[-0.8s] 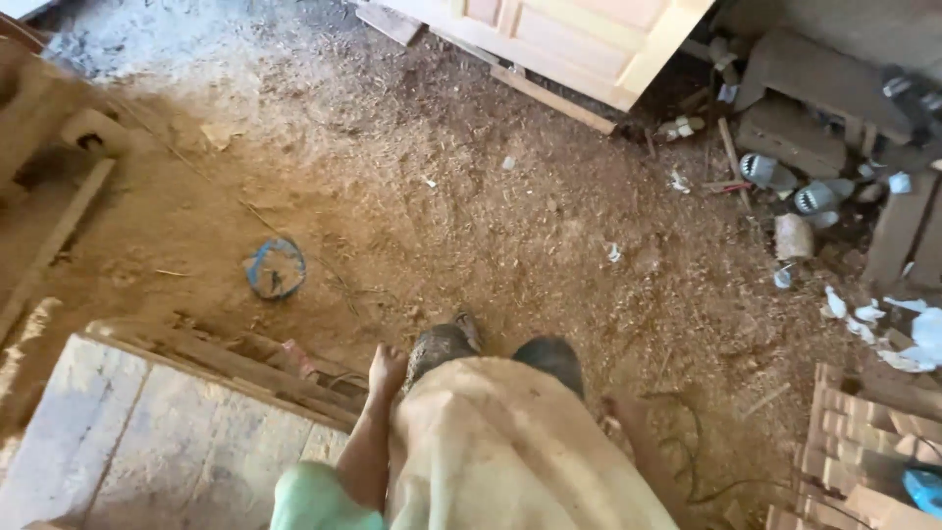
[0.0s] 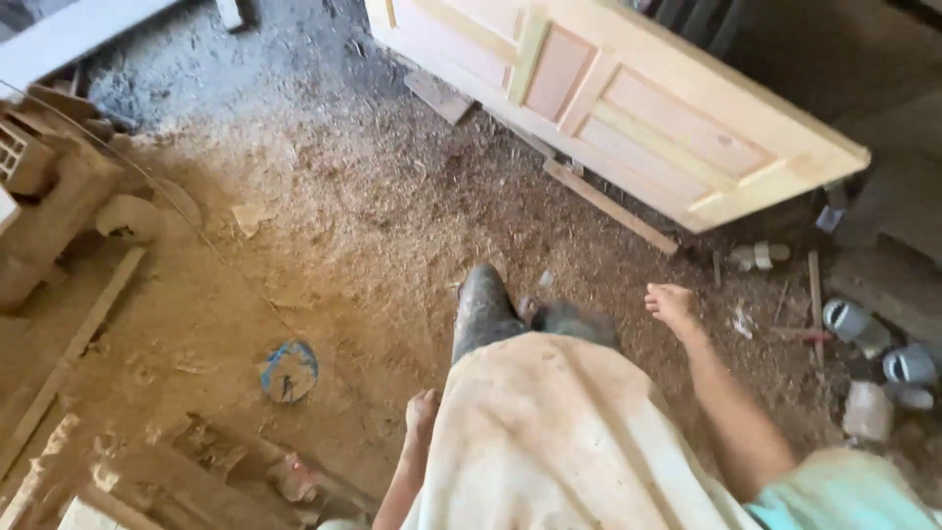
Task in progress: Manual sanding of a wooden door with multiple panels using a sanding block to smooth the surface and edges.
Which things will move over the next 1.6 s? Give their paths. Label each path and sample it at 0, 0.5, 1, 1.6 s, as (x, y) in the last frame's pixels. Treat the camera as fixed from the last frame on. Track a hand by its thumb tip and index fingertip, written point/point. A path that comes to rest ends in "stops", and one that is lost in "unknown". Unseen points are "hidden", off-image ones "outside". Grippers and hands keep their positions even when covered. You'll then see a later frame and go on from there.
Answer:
light wooden panel door: (589, 96) (589, 96) (589, 96) (540, 138)
left hand: (440, 374)/(443, 386) (436, 151)/(437, 174) outside outside
right hand: (645, 280)/(648, 281) (533, 147)/(536, 152) outside (548, 5)/outside

